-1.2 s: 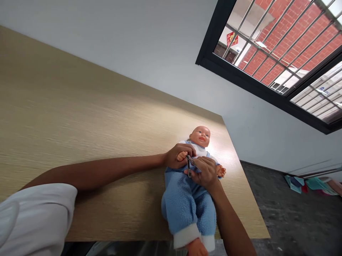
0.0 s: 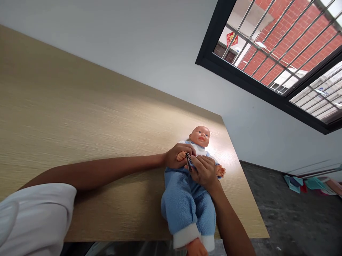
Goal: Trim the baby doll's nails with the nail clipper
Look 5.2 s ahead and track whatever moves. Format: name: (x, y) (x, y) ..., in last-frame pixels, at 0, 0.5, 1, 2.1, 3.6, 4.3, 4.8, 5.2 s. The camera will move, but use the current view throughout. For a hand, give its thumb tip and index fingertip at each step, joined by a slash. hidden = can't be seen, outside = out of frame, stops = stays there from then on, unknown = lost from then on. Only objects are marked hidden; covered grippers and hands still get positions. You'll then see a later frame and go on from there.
left hand: (191, 169)/(188, 161) (193, 163)/(187, 161) (193, 163)/(188, 161) (193, 161)/(187, 161) stops
right hand: (188, 165)/(187, 160) (189, 167)/(186, 160) (188, 167)/(186, 160) (185, 172)/(186, 161) (185, 173)/(185, 162) (183, 176)/(185, 164) (185, 173)/(185, 163) (185, 174)/(184, 164)

